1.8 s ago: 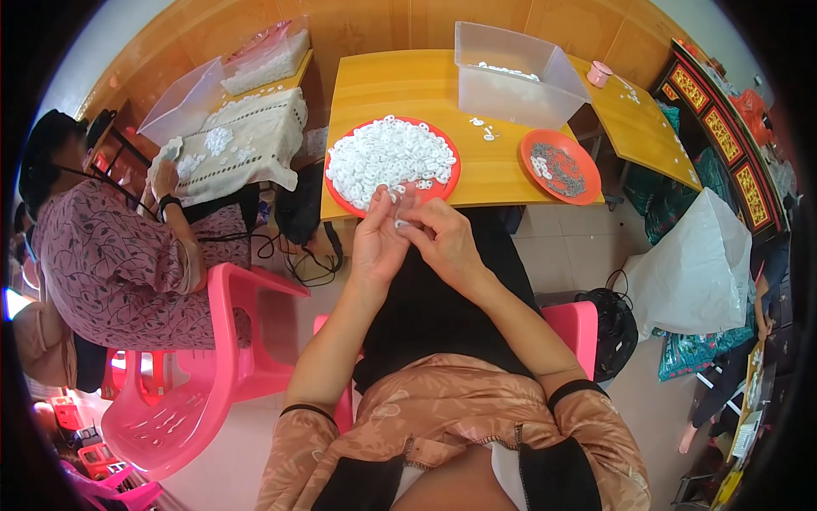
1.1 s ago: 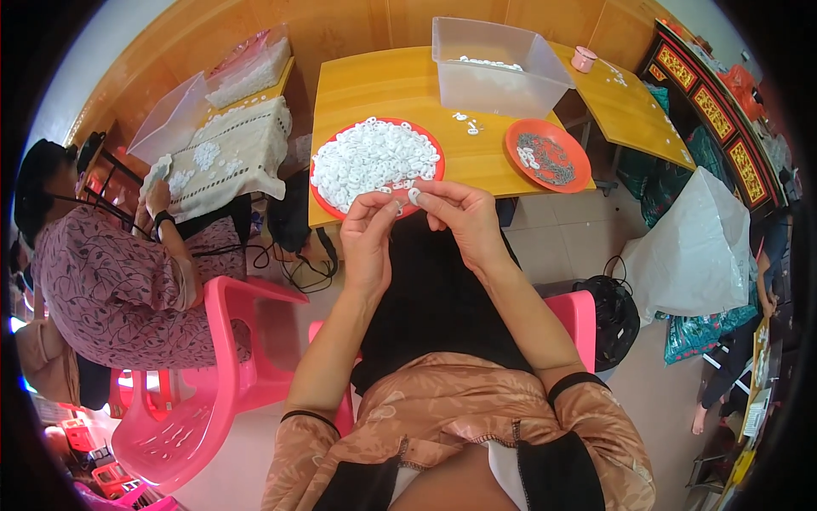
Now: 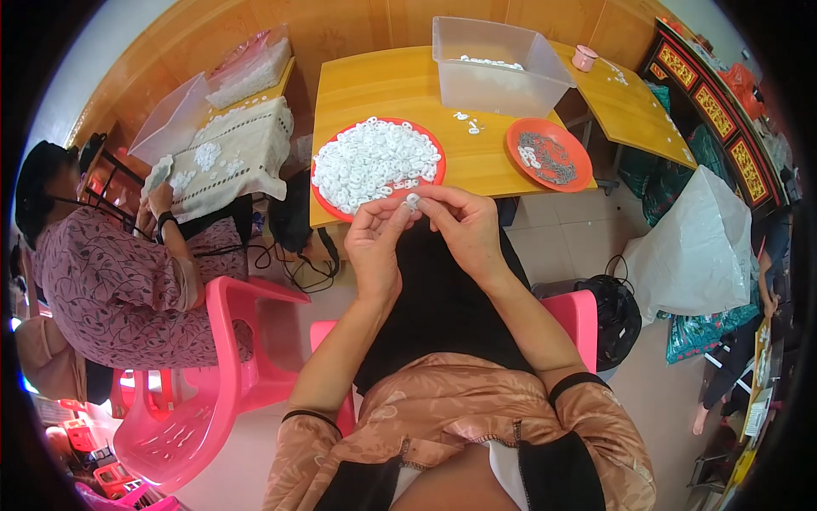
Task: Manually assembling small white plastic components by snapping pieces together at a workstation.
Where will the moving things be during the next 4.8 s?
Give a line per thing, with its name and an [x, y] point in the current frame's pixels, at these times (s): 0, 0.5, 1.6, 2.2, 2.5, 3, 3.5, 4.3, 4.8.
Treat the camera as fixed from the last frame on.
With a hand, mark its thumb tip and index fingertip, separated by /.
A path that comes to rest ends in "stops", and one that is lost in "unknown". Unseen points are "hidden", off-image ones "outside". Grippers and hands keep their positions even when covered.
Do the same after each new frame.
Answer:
left hand: [408, 209]/[400, 201] [416, 216]/[406, 203] [410, 213]/[421, 194] [411, 211]/[422, 196] [404, 208]/[419, 193] [397, 209]/[415, 194] [397, 217]/[421, 202] stops
right hand: [428, 204]/[421, 193] [433, 205]/[424, 195] [427, 206]/[433, 205] [425, 204]/[421, 226] [421, 218]/[422, 214] [415, 224]/[421, 204] [413, 230]/[422, 209] [429, 214]/[429, 240] [433, 211]/[427, 240]

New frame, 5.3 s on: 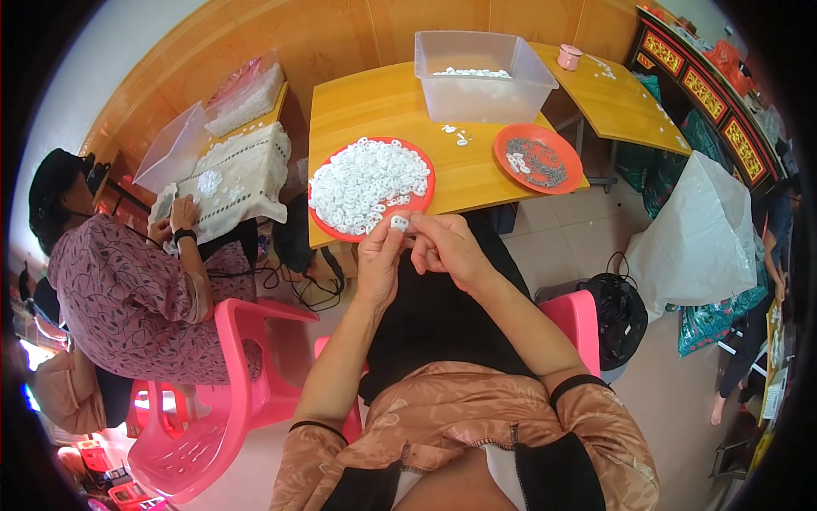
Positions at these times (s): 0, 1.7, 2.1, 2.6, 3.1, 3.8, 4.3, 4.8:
left hand: [400, 226]/[411, 211] [464, 282]/[465, 276] [464, 275]/[465, 271] [465, 277]/[466, 272] [465, 279]/[466, 273] [464, 278]/[465, 273] [465, 279]/[466, 274] [459, 271]/[460, 266]
right hand: [421, 214]/[413, 246] [429, 185]/[430, 180] [422, 178]/[422, 169] [419, 178]/[419, 171] [429, 203]/[420, 184] [425, 194]/[422, 183] [415, 205]/[418, 191] [426, 189]/[432, 183]

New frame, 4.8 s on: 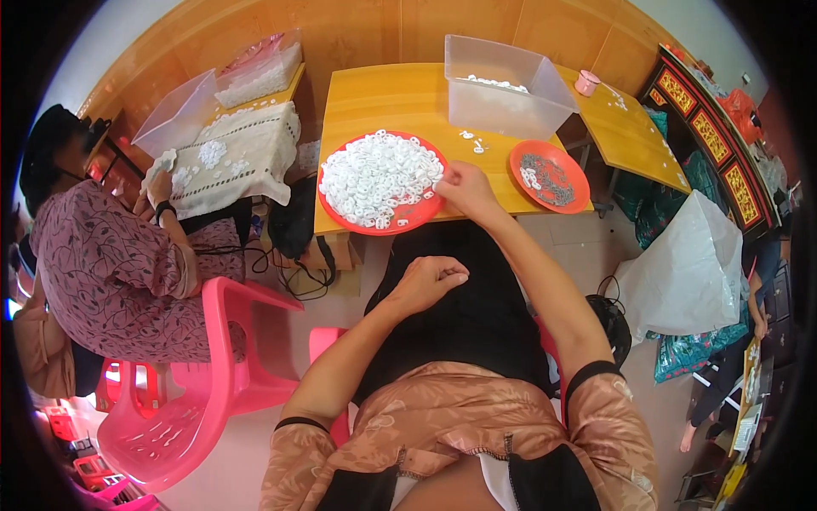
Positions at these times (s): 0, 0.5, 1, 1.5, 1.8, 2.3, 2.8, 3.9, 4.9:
small white plastic insert: hidden hidden hidden [434, 201] [444, 207] [452, 217] [462, 219] [468, 221] hidden
left hand: [465, 278]/[464, 273] [419, 210]/[420, 204] [426, 193]/[421, 189] [438, 190]/[440, 189] [439, 206]/[449, 198] [450, 214]/[454, 199] [463, 222]/[464, 201] [464, 224]/[467, 210] [482, 229]/[489, 222]
right hand: [439, 192]/[446, 186] [471, 232]/[460, 224] [468, 225]/[458, 214] [478, 221]/[471, 209] [483, 226]/[479, 204] [479, 234]/[475, 216] [487, 225]/[486, 205] [488, 226]/[492, 207] [498, 226]/[515, 230]

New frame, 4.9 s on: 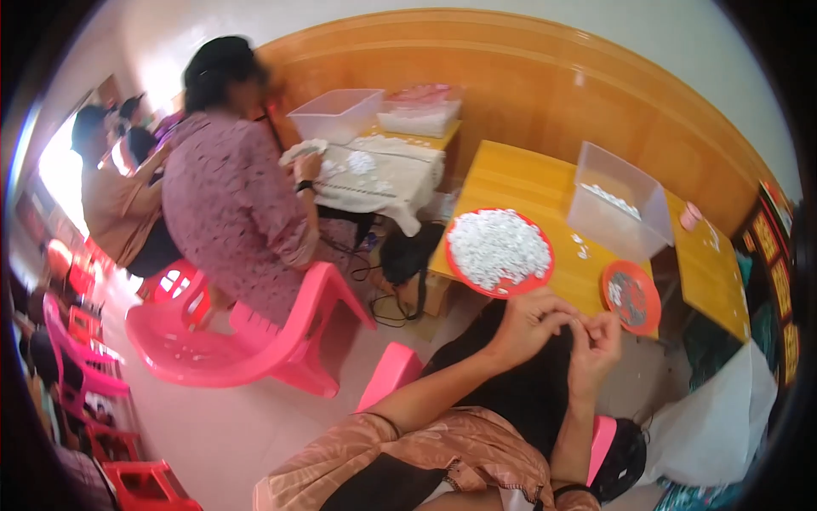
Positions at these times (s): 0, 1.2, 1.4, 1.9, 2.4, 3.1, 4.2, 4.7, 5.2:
left hand: [570, 318]/[577, 314] [582, 316]/[584, 315] [570, 295]/[573, 290] [475, 245]/[480, 237] [476, 259]/[481, 252] [483, 267]/[490, 261] [490, 273]/[491, 262] [499, 282]/[497, 269] [506, 285]/[515, 272]
right hand: [583, 320]/[593, 328] [592, 320]/[589, 317] [593, 313]/[589, 306] [526, 275]/[527, 271] [511, 276]/[516, 274] [504, 280]/[497, 270] [511, 278]/[509, 265] [514, 279]/[510, 267] [520, 283]/[521, 266]

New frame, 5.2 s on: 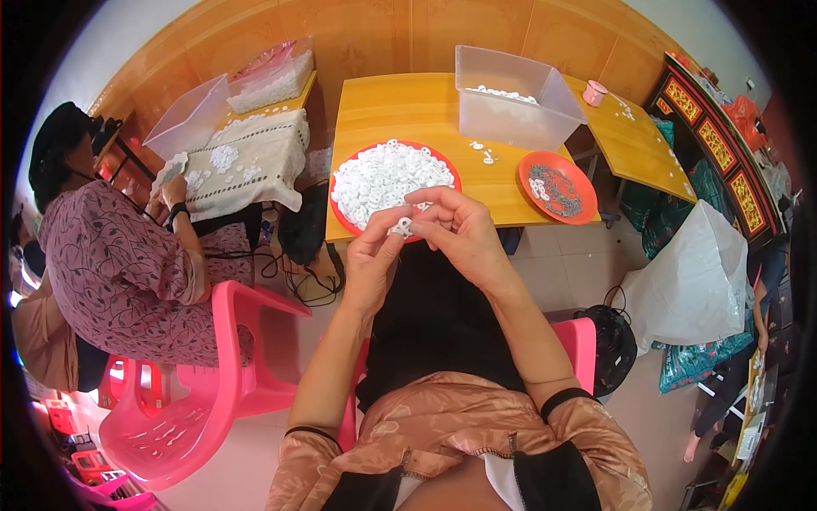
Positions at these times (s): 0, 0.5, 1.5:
left hand: [403, 232]/[407, 213] [397, 232]/[408, 211] [380, 228]/[399, 210]
right hand: [417, 225]/[411, 204] [412, 223]/[414, 218] [398, 241]/[401, 220]

